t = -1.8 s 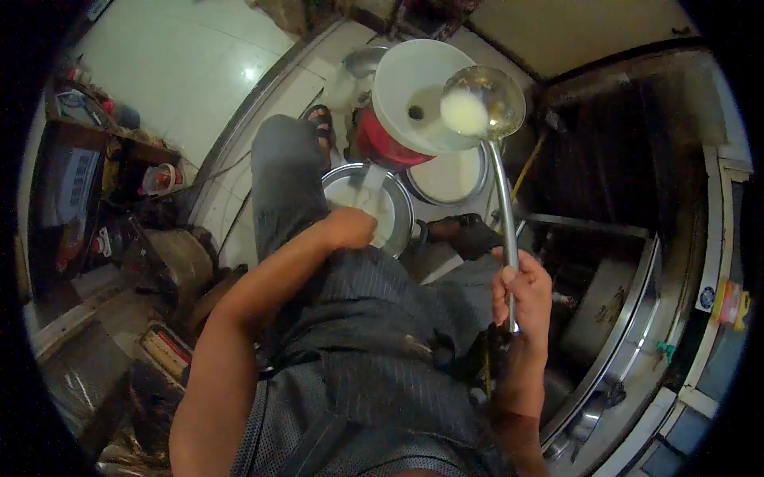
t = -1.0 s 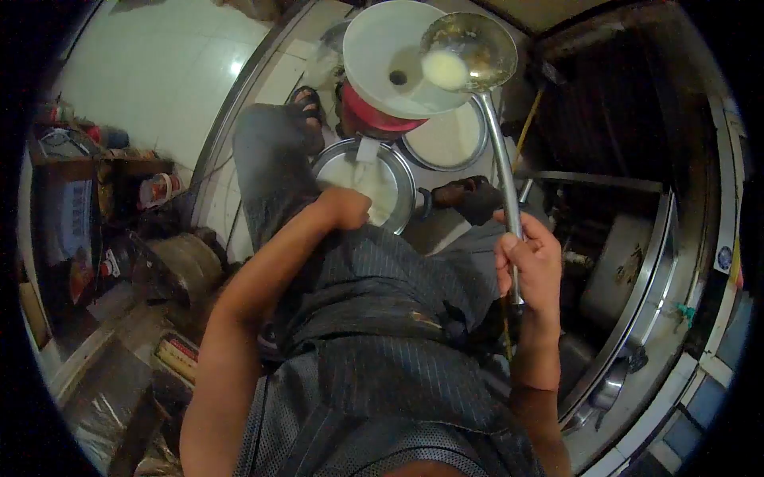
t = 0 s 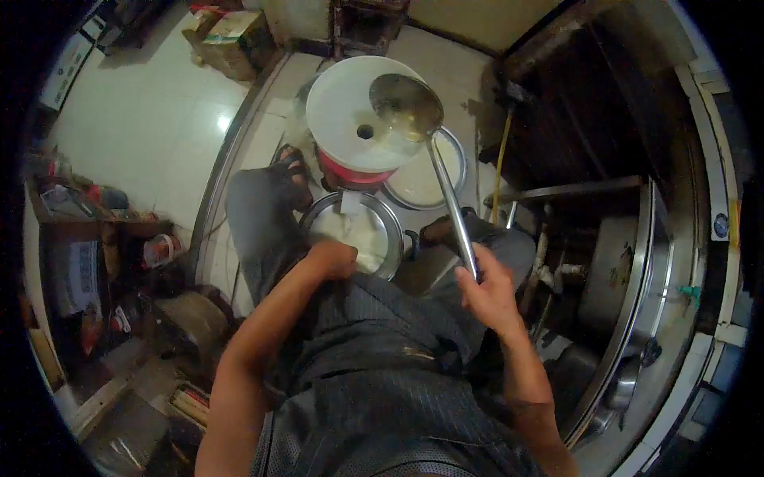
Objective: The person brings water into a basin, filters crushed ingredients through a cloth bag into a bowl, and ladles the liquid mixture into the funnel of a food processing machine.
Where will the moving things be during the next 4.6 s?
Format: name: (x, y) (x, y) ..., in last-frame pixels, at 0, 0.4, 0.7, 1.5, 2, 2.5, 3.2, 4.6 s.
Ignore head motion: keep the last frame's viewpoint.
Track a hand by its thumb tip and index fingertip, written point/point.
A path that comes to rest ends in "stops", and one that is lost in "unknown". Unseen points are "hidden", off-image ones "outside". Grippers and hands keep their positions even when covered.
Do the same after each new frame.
long-handled metal ladle: (433, 153) (479, 146) (446, 174) (429, 183) (474, 171) (521, 133) (421, 152) (422, 160)
right hand: (460, 271)/(466, 246) (463, 228)/(462, 219) (447, 215)/(450, 213) (423, 215)/(425, 221) (478, 215)/(475, 222) (550, 209)/(531, 208) (482, 249)/(462, 241) (472, 261)/(458, 249)

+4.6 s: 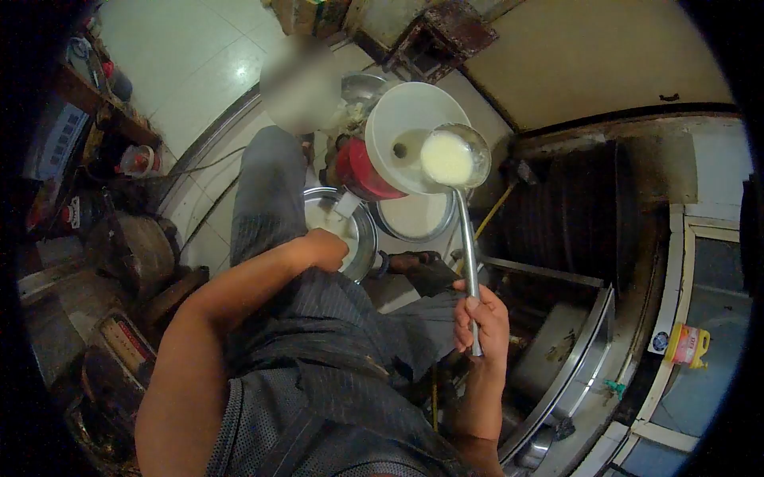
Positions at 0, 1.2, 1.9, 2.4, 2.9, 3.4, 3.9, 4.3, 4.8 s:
right hand: (472, 299)/(459, 285) (470, 300)/(460, 286) (468, 297)/(462, 282) (467, 298)/(461, 283) (465, 293)/(459, 277) (461, 289)/(458, 274) (451, 288)/(453, 273) (446, 295)/(458, 274) (438, 254)/(438, 252)

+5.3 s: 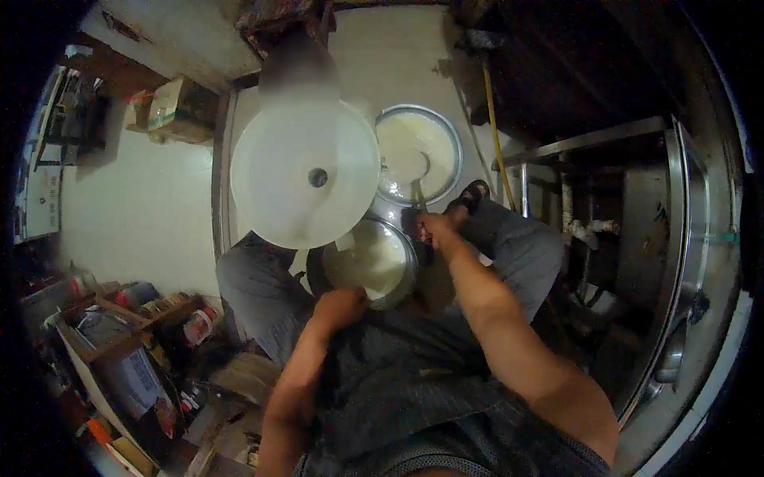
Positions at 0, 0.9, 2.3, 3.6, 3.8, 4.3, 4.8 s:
long-handled metal ladle: (415, 185) (451, 175) (340, 253) (354, 253) (355, 251) (357, 250) (358, 244)
left hand: (364, 302)/(358, 302) (367, 310)/(362, 302) (357, 312)/(357, 304) stops
right hand: (419, 219)/(421, 223) (470, 231)/(468, 233) (437, 357)/(423, 329) (445, 359)/(431, 332) (444, 357)/(432, 329) stops

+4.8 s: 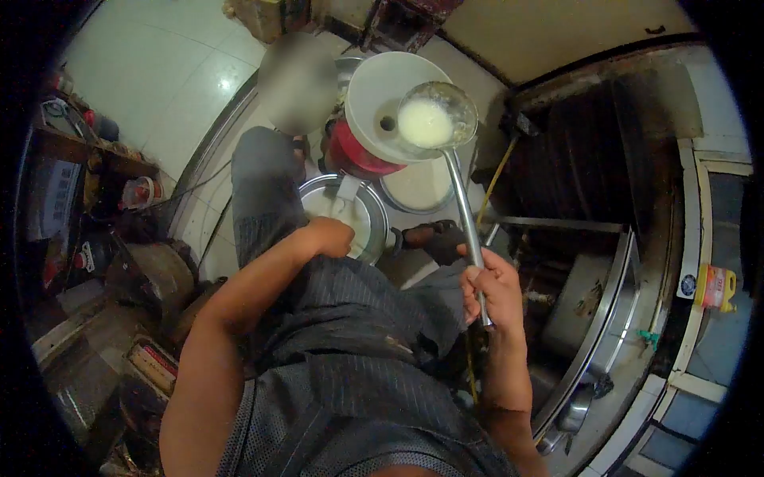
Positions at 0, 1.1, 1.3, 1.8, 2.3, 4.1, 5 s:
long-handled metal ladle: (454, 163) (454, 162) (454, 160) (455, 154) (453, 151) (415, 188) (487, 180)
left hand: (342, 249)/(342, 244) (344, 249)/(342, 243) (343, 250)/(342, 245) (344, 249)/(342, 244) (342, 250)/(341, 245) (357, 244)/(349, 240) (351, 249)/(346, 245)
right hand: (470, 271)/(462, 251) (467, 267)/(460, 246) (466, 266)/(459, 245) (463, 258)/(458, 239) (453, 251)/(453, 231) (399, 217)/(399, 219) (478, 228)/(477, 232)

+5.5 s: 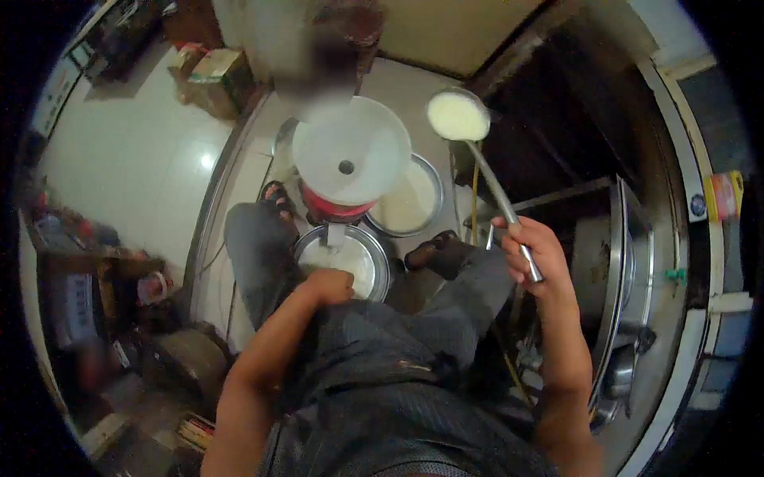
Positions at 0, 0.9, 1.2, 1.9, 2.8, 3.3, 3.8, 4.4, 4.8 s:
long-handled metal ladle: (476, 153) (394, 193) (397, 189) (402, 191) (406, 189) stops
right hand: (514, 226)/(498, 225) (449, 280)/(436, 268) stops

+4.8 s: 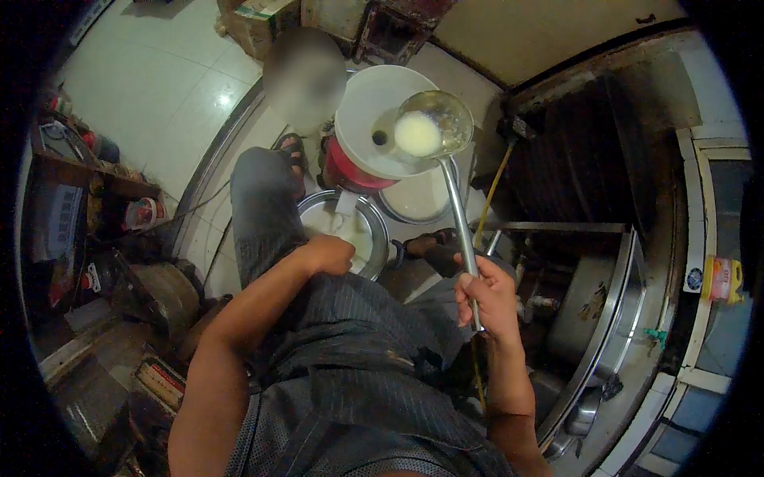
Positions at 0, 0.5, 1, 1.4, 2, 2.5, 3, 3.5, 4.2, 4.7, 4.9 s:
long-handled metal ladle: (449, 173) (449, 171) (446, 170) (444, 169) (444, 169) (490, 167) (447, 206) (418, 207) (464, 192) (511, 181) (521, 169)

